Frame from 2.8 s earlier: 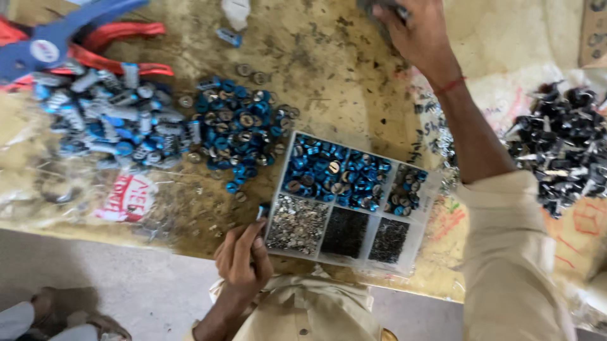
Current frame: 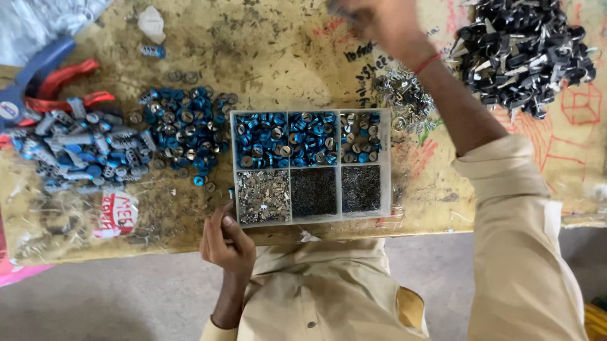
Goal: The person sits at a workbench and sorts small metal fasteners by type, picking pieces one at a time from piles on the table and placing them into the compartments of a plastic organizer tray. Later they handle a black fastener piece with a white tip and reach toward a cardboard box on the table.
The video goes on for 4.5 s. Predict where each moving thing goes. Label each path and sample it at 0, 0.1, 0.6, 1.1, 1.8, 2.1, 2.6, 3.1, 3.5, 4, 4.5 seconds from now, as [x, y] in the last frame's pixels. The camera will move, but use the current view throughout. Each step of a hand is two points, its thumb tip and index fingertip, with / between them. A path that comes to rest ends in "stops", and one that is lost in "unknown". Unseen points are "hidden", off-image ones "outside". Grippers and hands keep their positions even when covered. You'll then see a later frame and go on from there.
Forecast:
grey cloth rag: hidden [341, 40] [408, 58] [409, 32] [440, 112] [436, 129] [449, 133] stops
clear plastic organizer tray: [311, 167] [311, 167] [311, 167] [311, 167] [311, 167] [311, 167] [313, 165] [312, 163] [321, 112] outside [320, 12]
left hand: [223, 215]/[225, 202] [221, 215]/[222, 202] [223, 217]/[225, 203] [222, 216]/[224, 203] [221, 218]/[223, 205] [222, 218]/[222, 204] [241, 204]/[231, 187] [238, 206]/[230, 179] [233, 169]/[222, 141] [244, 1]/outside [199, 10]/[197, 11]

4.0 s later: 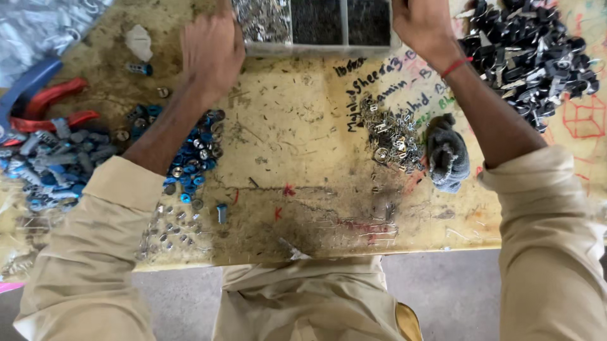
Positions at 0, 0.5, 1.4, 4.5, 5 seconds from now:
grey cloth rag: [447, 153] [447, 153] [376, 130] hidden hidden
clear plastic organizer tray: [316, 11] [267, 15] stops
left hand: [236, 16]/[230, 2] [187, 28]/[185, 29] [192, 232]/[177, 214] [217, 172]/[204, 170] [211, 179]/[198, 177]

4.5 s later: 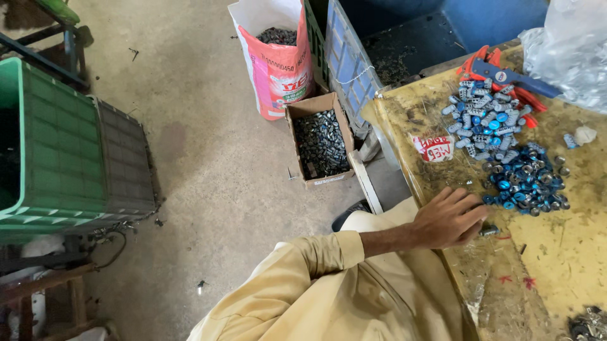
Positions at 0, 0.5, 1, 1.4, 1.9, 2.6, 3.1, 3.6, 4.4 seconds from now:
grey cloth rag: hidden hidden hidden outside outside outside outside [571, 325] [545, 265]
left hand: [480, 221]/[486, 212] [476, 219]/[482, 210] [465, 224]/[469, 215] [448, 218]/[451, 217] [442, 213]/[451, 212] [443, 216]/[457, 212] [443, 213]/[453, 213] [445, 217]/[456, 214] [448, 221]/[460, 219]

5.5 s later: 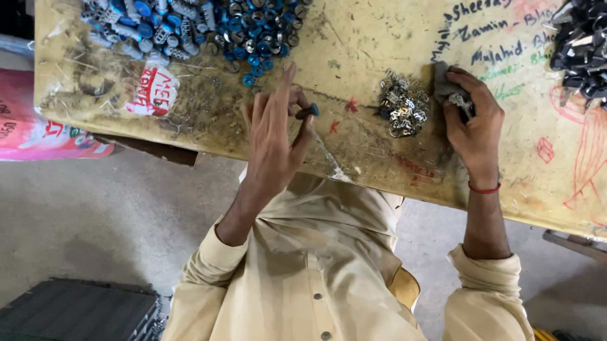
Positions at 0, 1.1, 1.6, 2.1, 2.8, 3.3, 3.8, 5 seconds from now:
grey lock cylinder with blue end: [307, 112] [339, 155] [342, 141] [333, 152] [310, 147] [271, 122] [247, 114] [287, 154]
small round metal cap: hidden hidden hidden hidden hidden hidden [280, 48] [292, 151]
black-headed key: hidden hidden hidden hidden hidden hidden [314, 49] [330, 147]
left hand: [309, 120]/[289, 73] [334, 159]/[344, 147] [340, 142]/[351, 133] [333, 156]/[347, 142] [306, 150]/[319, 135] [271, 129]/[270, 111] [248, 123]/[258, 103] [282, 157]/[299, 145]
right hand: [452, 104]/[454, 77] [384, 165]/[392, 141] [573, 47]/[577, 38] [495, 94]/[503, 73] [344, 158]/[319, 138] [293, 143]/[281, 117] [295, 50]/[291, 51] [301, 156]/[290, 141]

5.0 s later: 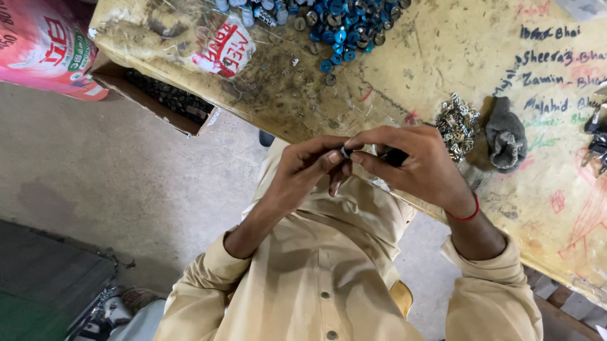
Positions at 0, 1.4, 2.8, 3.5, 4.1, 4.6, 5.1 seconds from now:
grey cloth rag: [506, 136] [506, 136] [506, 136] [506, 136] [506, 136] [507, 120] [499, 90]
grey lock cylinder with blue end: [345, 152] [375, 183] hidden hidden hidden hidden hidden
small round metal cap: [348, 151] [378, 182] hidden hidden hidden hidden hidden
black-headed key: [394, 156] [409, 195] hidden hidden [551, 204] [557, 195] [557, 195]
black-headed key: hidden hidden hidden outside [588, 177] [569, 204] [569, 204]
left hand: [334, 154]/[351, 145] [363, 177]/[366, 158] [348, 148]/[354, 141] [351, 151]/[355, 142] [355, 151]/[359, 139] [361, 149]/[369, 133] [374, 160]/[382, 147]
right hand: [359, 158]/[353, 140] [376, 194]/[380, 172] outside outside [557, 205]/[581, 197] [489, 131]/[519, 107] [495, 107]/[495, 78]

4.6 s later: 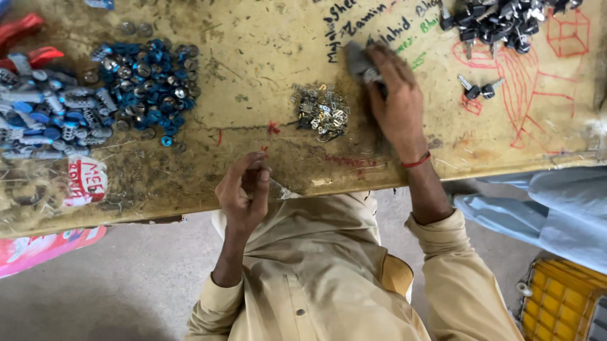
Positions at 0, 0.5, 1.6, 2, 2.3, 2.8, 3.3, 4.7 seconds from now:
grey cloth rag: [365, 64] [340, 45] [366, 105] [367, 100] [368, 96] [344, 79] [330, 74] [387, 66]
left hand: [264, 170]/[258, 155] [278, 173]/[275, 159] [238, 178]/[237, 170] [234, 173]/[234, 167] [250, 172]/[251, 165] [260, 174]/[260, 167] [260, 174]/[261, 167] [275, 178]/[274, 170]
right hand: [371, 77]/[374, 43] [362, 54]/[337, 34] [349, 126]/[362, 98] [351, 120]/[362, 92] [359, 116]/[365, 85] [343, 99]/[339, 67] [326, 92]/[318, 66] [387, 90]/[392, 48]

